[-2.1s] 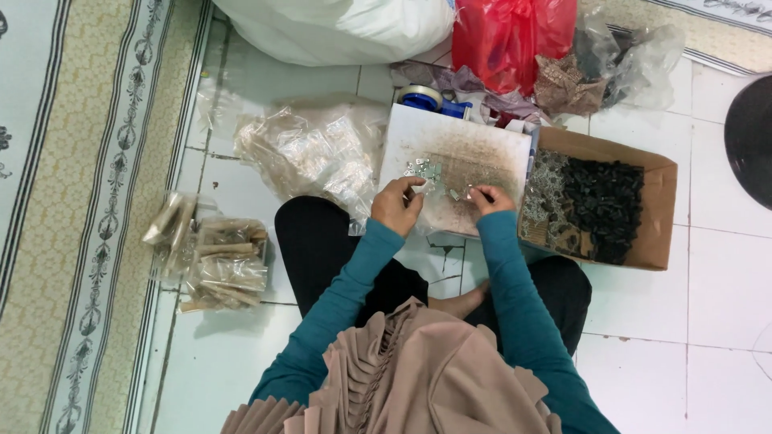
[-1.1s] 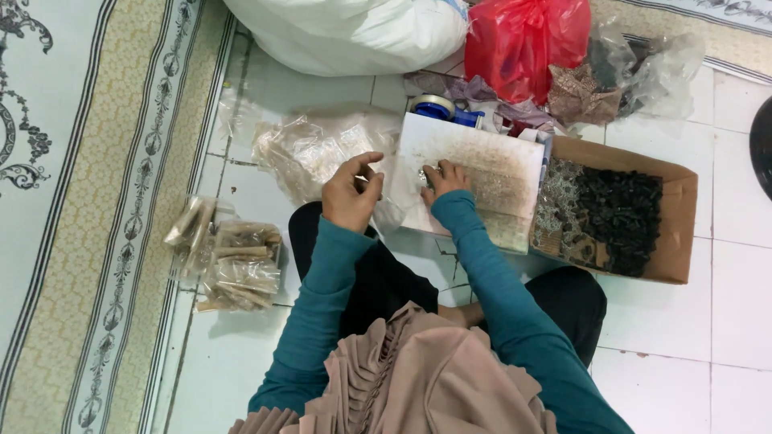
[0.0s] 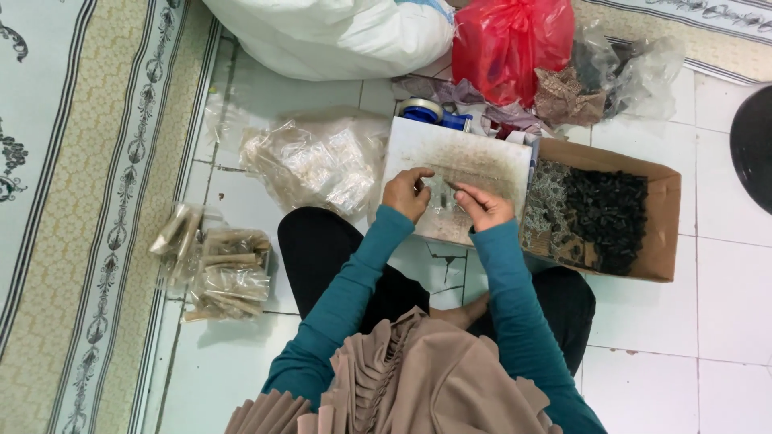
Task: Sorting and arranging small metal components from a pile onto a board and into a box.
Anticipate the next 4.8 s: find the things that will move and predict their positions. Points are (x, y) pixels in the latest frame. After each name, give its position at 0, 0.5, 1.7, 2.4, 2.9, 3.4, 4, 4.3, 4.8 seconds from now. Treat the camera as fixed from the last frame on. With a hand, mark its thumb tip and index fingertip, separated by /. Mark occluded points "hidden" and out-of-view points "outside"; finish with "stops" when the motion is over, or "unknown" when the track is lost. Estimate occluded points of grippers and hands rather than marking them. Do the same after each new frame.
small clear plastic bag: (396, 210) (396, 200) (411, 205) (403, 200) (426, 198) (418, 182) (406, 193) (406, 198) (403, 203)
left hand: (424, 189)/(430, 173) (395, 180)/(401, 159) (413, 182)/(421, 165) (399, 177)/(404, 155) (414, 184)/(421, 166) (400, 168)/(412, 140) (390, 176)/(404, 167) (390, 180)/(401, 165) (389, 184)/(400, 168)
right hand: (458, 194)/(461, 186) (432, 202)/(442, 184) (438, 191)/(441, 190) (431, 193)/(434, 187) (464, 188)/(472, 185) (438, 180)/(438, 167) (421, 203)/(427, 199) (417, 199)/(420, 193) (424, 195)/(429, 191)

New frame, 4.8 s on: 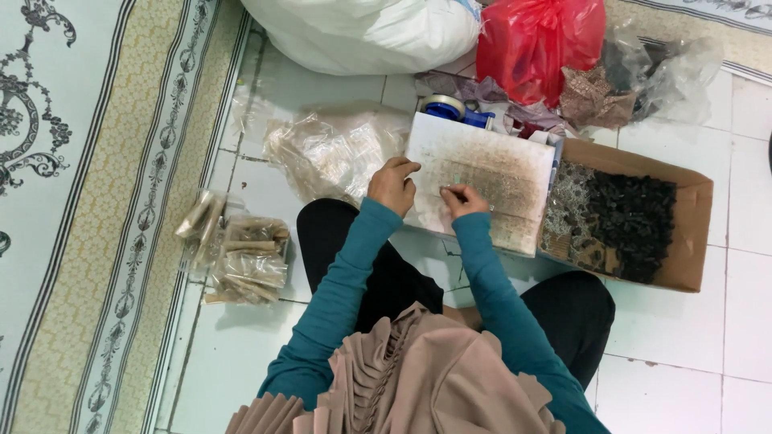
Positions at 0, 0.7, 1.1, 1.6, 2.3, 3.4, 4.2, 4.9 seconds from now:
small clear plastic bag: (420, 199) (418, 176) (426, 179) (461, 196) (442, 178) (435, 195) (454, 176) (465, 179)
left hand: (407, 179)/(419, 164) (397, 161)/(413, 139) (410, 169)/(423, 147) (450, 190)/(465, 169) (426, 169)/(441, 148) (424, 184)/(434, 167) (440, 166)/(455, 141) (453, 168)/(468, 145)
right hand: (441, 194)/(446, 191) (480, 195)/(486, 186) (470, 207)/(477, 202) (499, 199)/(499, 201) (463, 187)/(469, 179) (451, 186)/(451, 179) (448, 207)/(454, 206) (471, 214)/(469, 205)

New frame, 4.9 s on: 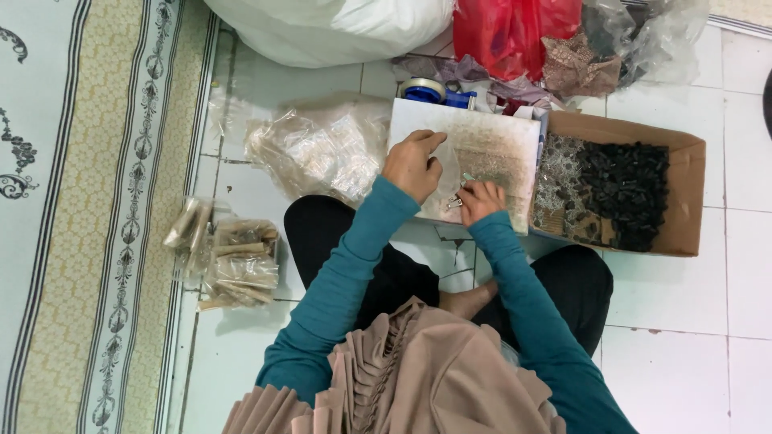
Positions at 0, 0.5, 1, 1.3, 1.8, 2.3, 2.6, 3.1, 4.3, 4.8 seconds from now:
small clear plastic bag: (445, 166) (452, 171) (452, 171) (441, 160) (448, 176) (445, 167) (467, 175) (473, 167) (451, 168) (463, 169)
left hand: (431, 157)/(444, 131) (440, 156)/(454, 128) (442, 158)/(455, 132) (422, 145)/(438, 115) (438, 169)/(448, 144) (433, 160)/(445, 132) (455, 168)/(468, 138) (465, 162)/(478, 130) (438, 161)/(450, 129) (454, 161)/(464, 130)
right hand: (460, 200)/(457, 191) (460, 196)/(463, 191) (469, 165)/(476, 157) (500, 149)/(502, 137) (460, 197)/(480, 183) (477, 189)/(483, 187) (504, 183)/(508, 181) (493, 160)/(505, 145) (481, 193)/(488, 192) (495, 171)/(502, 166)

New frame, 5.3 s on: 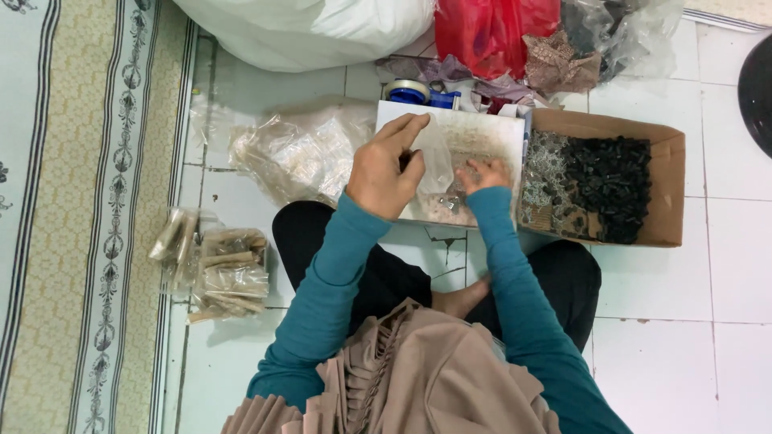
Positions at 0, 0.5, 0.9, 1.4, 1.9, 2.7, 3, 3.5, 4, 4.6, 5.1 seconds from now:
right hand: (460, 169)/(470, 160) (447, 180)/(452, 182) (462, 156)/(463, 153) (491, 163)/(490, 152) (467, 196)/(473, 193) (470, 151)/(473, 137) (460, 191)/(464, 186) (460, 197)/(466, 199) (484, 170)/(485, 166) (457, 194)/(468, 181) (459, 194)/(466, 187)

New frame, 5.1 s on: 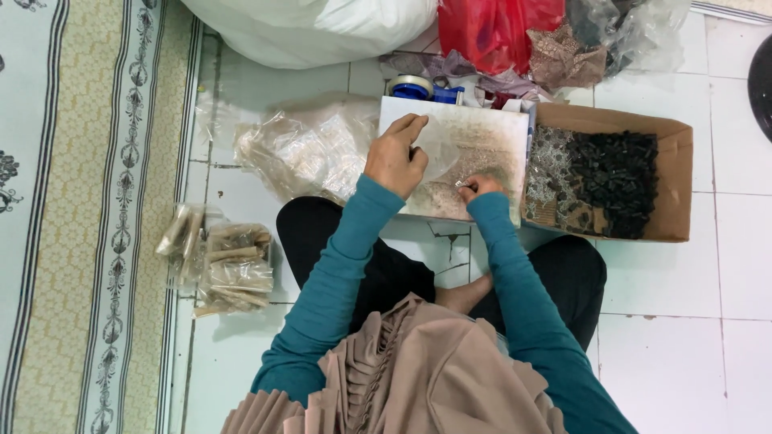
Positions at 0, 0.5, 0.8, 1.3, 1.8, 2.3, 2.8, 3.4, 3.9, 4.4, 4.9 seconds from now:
small clear plastic bag: (438, 151) (439, 147) (431, 137) (419, 139) (450, 142) (463, 115) (433, 194) (434, 203) stops
bunch of small silver metal parts: (462, 184) (444, 173) (428, 164) (391, 141) (427, 167) (452, 151) (438, 146) (435, 152) (429, 158) (429, 160) (432, 165)
left hand: (417, 149)/(426, 115) (417, 145)/(426, 112) (414, 137)/(418, 104) (414, 128)/(401, 94) (368, 177)/(364, 158) (370, 213)/(367, 197) (404, 224)/(413, 192) (411, 232)/(426, 215) (412, 238)/(425, 215) (419, 238)/(424, 215) (419, 238)/(425, 220)
right hand: (461, 189)/(468, 183) (475, 155)/(482, 151) (434, 139)/(448, 114) (436, 136)/(435, 136) (475, 131)/(473, 138) (481, 123)/(486, 117) (458, 224)/(450, 213) (453, 176)/(439, 146) (450, 174)/(436, 154) (459, 182)/(446, 148) (470, 221)/(453, 188)

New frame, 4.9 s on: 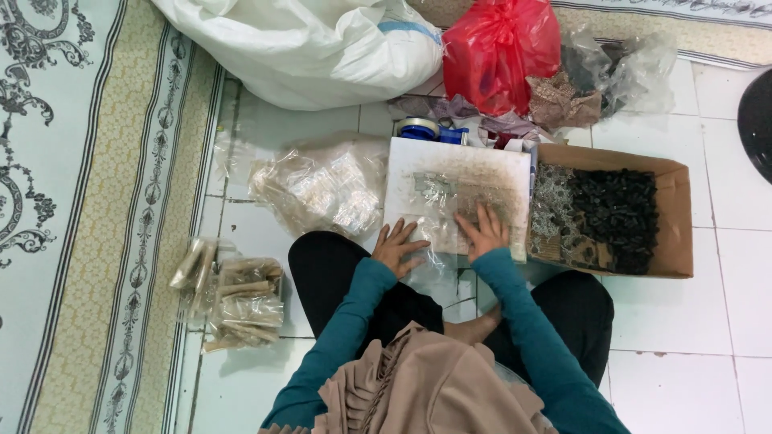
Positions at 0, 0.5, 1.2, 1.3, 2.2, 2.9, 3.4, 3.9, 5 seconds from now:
small clear plastic bag: (433, 228) (446, 198) (432, 209) (433, 211) (430, 204) (432, 203) (434, 200) (433, 198) (433, 208)
left hand: (423, 261)/(429, 243) (428, 197)/(436, 189) (418, 236)/(423, 231) (418, 232)/(420, 229) (434, 241)/(433, 215) (423, 240)/(430, 220) (422, 216)/(424, 209) (415, 200)/(414, 192) (432, 236)/(441, 223)
right hand: (473, 243)/(456, 212) (465, 195)/(463, 190) (452, 239)/(456, 239) (451, 235)/(454, 232) (450, 228)/(449, 213) (440, 239)/(435, 214) (450, 220)/(445, 213) (451, 210)/(458, 201) (441, 239)/(442, 223)

